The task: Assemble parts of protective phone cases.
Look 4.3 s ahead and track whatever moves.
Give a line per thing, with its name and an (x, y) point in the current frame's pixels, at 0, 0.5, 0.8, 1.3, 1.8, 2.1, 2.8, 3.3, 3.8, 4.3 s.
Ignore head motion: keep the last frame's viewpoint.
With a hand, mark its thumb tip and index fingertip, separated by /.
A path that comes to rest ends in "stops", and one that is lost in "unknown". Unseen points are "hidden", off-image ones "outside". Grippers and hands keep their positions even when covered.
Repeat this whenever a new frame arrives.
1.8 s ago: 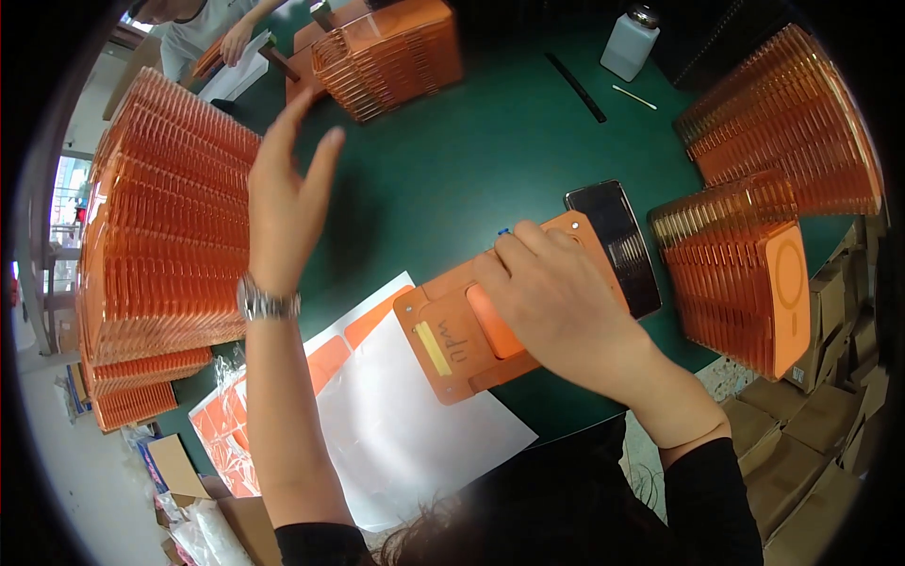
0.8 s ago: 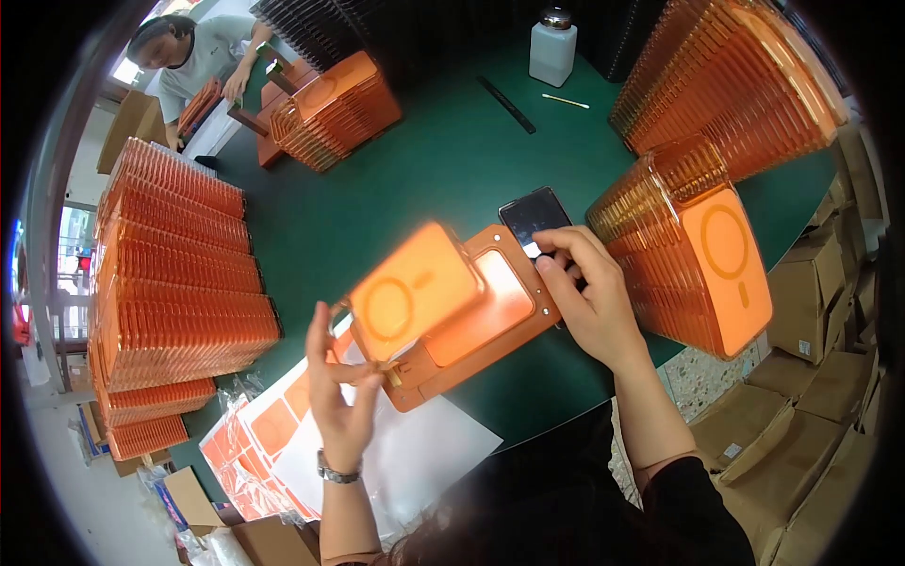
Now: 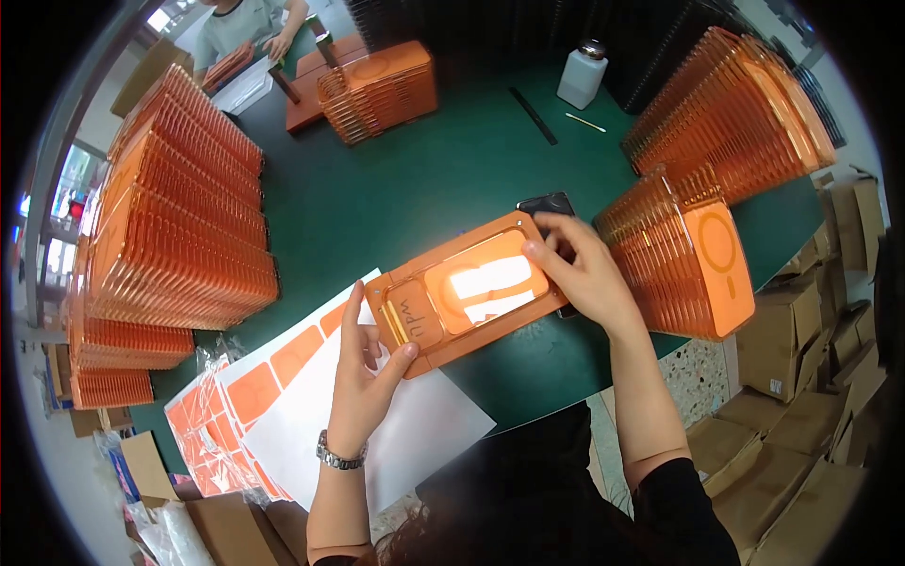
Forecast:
clear orange phone case with ring: (464, 293) (461, 300) (464, 281) (750, 305) (740, 305) (772, 195) (724, 249) stops
orange adhesive liner pad: (488, 283) (480, 293) (493, 282) (737, 342) (730, 350) (781, 226) (729, 265) stops
orange adhesive liner pad: hidden hidden hidden hidden (418, 417) (418, 417) (418, 417) (418, 417) (419, 435) (484, 319)
empty white backing sheet: (375, 432) (375, 432) (375, 432) (361, 410) hidden hidden hidden hidden hidden hidden
left hand: (412, 348)/(362, 292) (433, 362)/(394, 281) (434, 353)/(353, 268) (394, 470)/(367, 423) (437, 430)/(422, 388) (451, 398)/(438, 360) (406, 452)/(394, 433) (358, 411)/(361, 383) (356, 394)/(358, 363) (352, 384)/(345, 353)
right hand: (524, 256)/(535, 228) (486, 331)/(469, 239) (481, 354)/(456, 242) (826, 330)/(700, 247) (838, 329)/(676, 250) (741, 235)/(796, 177) (532, 406)/(518, 370) (418, 418)/(412, 406) (420, 424)/(413, 416) (523, 368)/(506, 356)

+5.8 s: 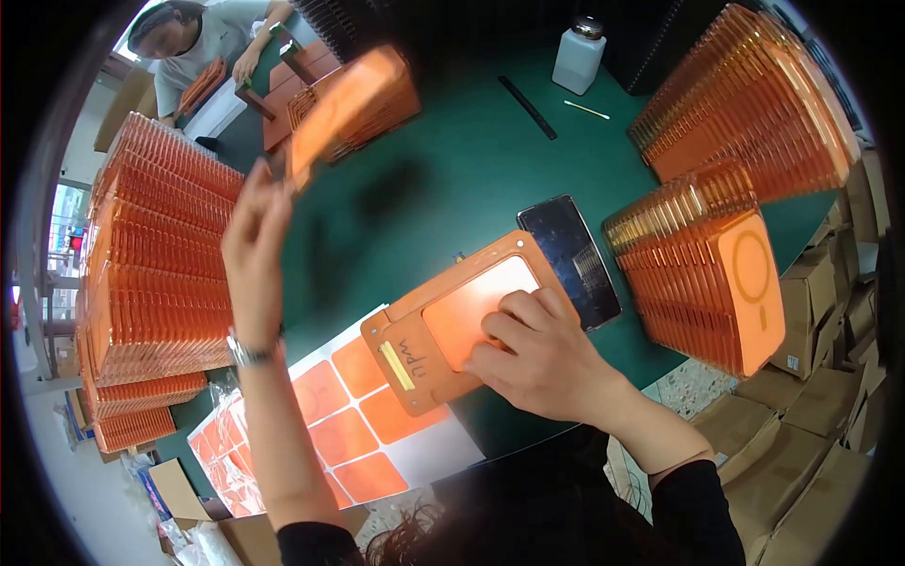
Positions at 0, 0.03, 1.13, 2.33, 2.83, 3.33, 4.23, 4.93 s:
clear orange phone case with ring: (339, 116) (352, 142) (463, 319) (716, 326) (796, 359) (736, 229) (743, 311) (743, 311)
orange adhesive liner pad: (481, 311) (484, 311) (486, 306) (707, 395) (776, 428) (744, 257) (747, 330) (747, 330)
left hand: (285, 192)/(289, 182) (298, 223)/(305, 215) (413, 380)/(350, 322) (312, 393)/(271, 342) (339, 372)/(323, 343) (346, 378)/(326, 350) (323, 431)/(321, 410) (311, 431)/(320, 406)
right hand: (483, 364)/(494, 362) (489, 361)/(502, 359) (523, 284)/(533, 234) (827, 379)/(644, 294) unknown

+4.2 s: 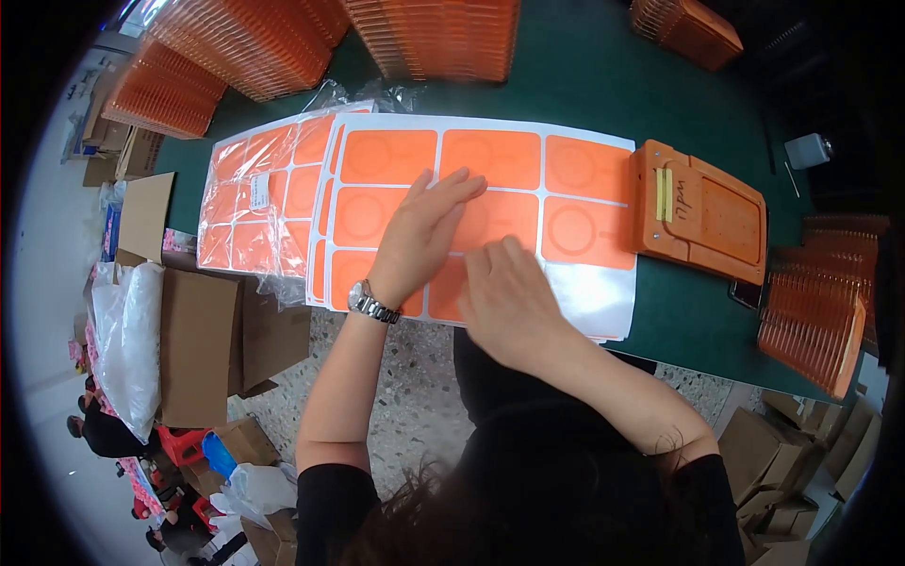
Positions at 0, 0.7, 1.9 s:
right hand: (477, 294)/(477, 279) (483, 273)/(486, 264) (454, 274)/(450, 257)

